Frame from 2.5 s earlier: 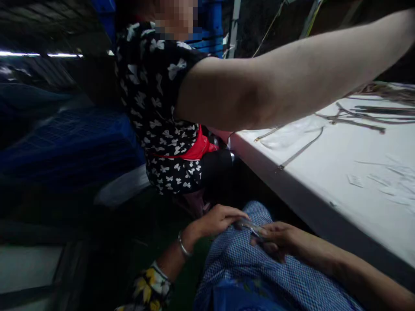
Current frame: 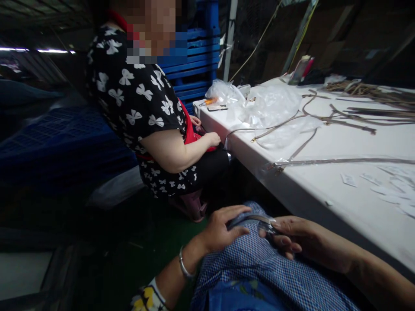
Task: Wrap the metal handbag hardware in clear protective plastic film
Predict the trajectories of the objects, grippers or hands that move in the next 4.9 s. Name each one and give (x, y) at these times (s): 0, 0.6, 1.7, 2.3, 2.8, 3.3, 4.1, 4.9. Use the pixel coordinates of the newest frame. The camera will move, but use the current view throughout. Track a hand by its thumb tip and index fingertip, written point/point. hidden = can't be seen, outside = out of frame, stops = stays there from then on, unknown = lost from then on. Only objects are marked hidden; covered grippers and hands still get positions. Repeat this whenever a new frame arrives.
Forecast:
plastic-sleeved brown strap with gold clasp: (265, 225) (286, 182) (258, 224) (277, 224) (301, 167) (307, 186) (412, 201) outside
left hand: (251, 230)/(251, 207) (261, 227)/(268, 237) (224, 198)/(226, 193) (244, 214)/(251, 203) (272, 212)/(277, 226) (294, 181)/(298, 203) (343, 180)/(349, 174) outside
right hand: (272, 224)/(264, 237) (280, 193)/(272, 179) (259, 230)/(263, 246) (290, 223)/(275, 230) (292, 180)/(285, 170) unknown

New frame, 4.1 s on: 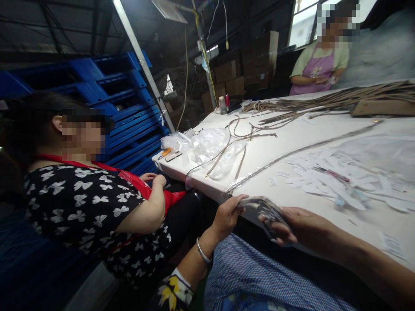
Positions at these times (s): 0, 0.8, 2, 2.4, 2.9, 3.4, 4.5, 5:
plastic-sleeved brown strap with gold clasp: (267, 213) (280, 185) (283, 206) (293, 199) (284, 210) (281, 201) (272, 186) (274, 192)
left hand: (244, 207)/(249, 197) (276, 210)/(279, 223) (280, 213)/(289, 233) (284, 213)/(285, 209) (282, 221)/(283, 214) (283, 211)/(282, 204) (276, 190)/(276, 191) (278, 200)/(278, 196)
right hand: (281, 213)/(268, 223) (275, 201)/(266, 194) (281, 222)/(270, 203) (299, 204)/(282, 192) (282, 220)/(273, 202) (288, 209)/(272, 197) (303, 209)/(296, 196) (309, 181)/(315, 162)

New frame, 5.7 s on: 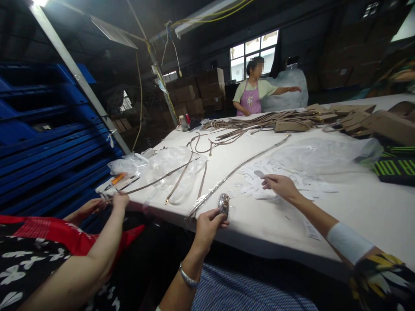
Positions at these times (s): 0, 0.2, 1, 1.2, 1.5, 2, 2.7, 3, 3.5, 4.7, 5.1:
plastic-sleeved brown strap with gold clasp: (224, 206) (225, 203) (227, 192) (229, 192) (250, 183) (253, 188) (256, 194) (254, 192) (255, 203) (254, 218) (251, 217)
white paper strip: (261, 175) (257, 182) (272, 166) (279, 171) (267, 191) (266, 201) (263, 201) (255, 199) (250, 202) (255, 224) (259, 229)
left hand: (227, 214)/(227, 209) (228, 211)/(228, 207) (231, 198)/(230, 197) (233, 195)/(231, 194) (253, 186)/(252, 188) (257, 193)/(254, 194) (260, 200)/(257, 199) (255, 203)/(259, 199) (252, 211)/(256, 202) (252, 224)/(253, 217) (252, 224)/(254, 213)
right hand: (266, 179)/(261, 179) (261, 184)/(257, 187) (273, 167)/(275, 167) (274, 171)/(275, 174) (268, 193)/(267, 195) (271, 202)/(268, 203) (268, 202)/(263, 204) (260, 204)/(251, 200) (256, 209)/(253, 206) (255, 234)/(256, 236) (266, 236)/(254, 225)

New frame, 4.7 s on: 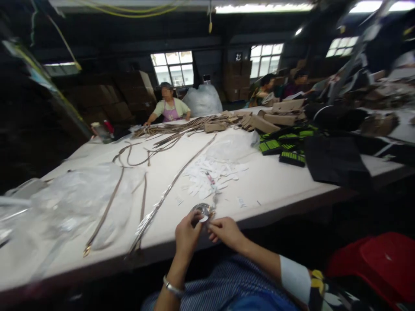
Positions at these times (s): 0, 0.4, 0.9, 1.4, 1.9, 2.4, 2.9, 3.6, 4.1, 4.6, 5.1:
plastic-sleeved brown strap with gold clasp: (203, 213) (200, 214) (202, 214) (201, 213) (200, 213) (200, 214) (198, 214) (197, 214) (196, 212) (196, 213) (194, 216)
white paper strip: (204, 219) (208, 222) (204, 218) (205, 219) (203, 218) (202, 218) (204, 216) (201, 214) (200, 215) (200, 215) (198, 209)
right hand: (206, 228)/(207, 230) (214, 226)/(204, 221) (209, 214)/(207, 219) (205, 217)/(207, 224) (204, 216)/(209, 223) (202, 215)/(205, 221) (202, 216)/(202, 213) (205, 214)/(204, 211) (205, 215)/(203, 212) (203, 212)/(199, 218) (194, 203)/(194, 205)

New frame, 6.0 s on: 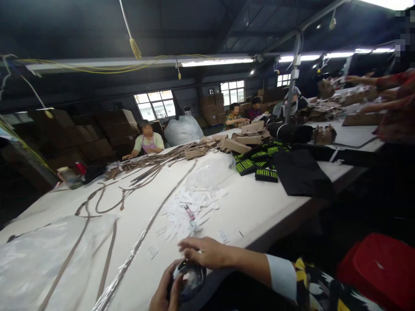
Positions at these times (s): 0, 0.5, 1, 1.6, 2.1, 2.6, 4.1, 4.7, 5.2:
plastic-sleeved brown strap with gold clasp: (189, 278) (248, 179) hidden hidden hidden hidden hidden hidden hidden
plastic-sleeved brown strap with gold clasp: (153, 219) (153, 219) (156, 217) (160, 213) (160, 216) (159, 219) (161, 220) (168, 223) outside
white paper strip: (191, 276) (249, 179) hidden hidden hidden hidden hidden hidden hidden
left hand: (178, 273)/(179, 260) (188, 258)/(188, 244) unknown
right hand: (185, 253)/(179, 248) (249, 184)/(250, 186) (222, 231)/(220, 231) outside outside outside outside outside outside

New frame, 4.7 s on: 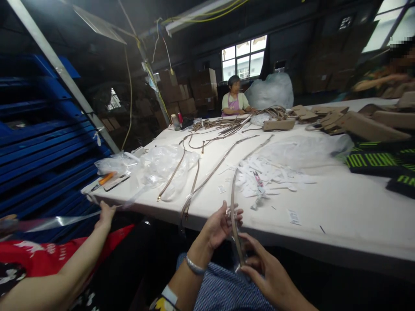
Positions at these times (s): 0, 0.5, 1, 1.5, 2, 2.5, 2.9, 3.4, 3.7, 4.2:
plastic-sleeved brown strap with gold clasp: (235, 177) (147, 139) outside (171, 287) (174, 288) (188, 291) (185, 290) (185, 281) (183, 257) (180, 248)
right hand: (242, 266)/(238, 234) (247, 261)/(241, 259) outside (171, 298)/(164, 280) (177, 284)/(173, 278) (183, 292)/(182, 300) (183, 291)/outside (186, 293)/(185, 304) (185, 270)/(185, 250) (184, 250)/(181, 234)

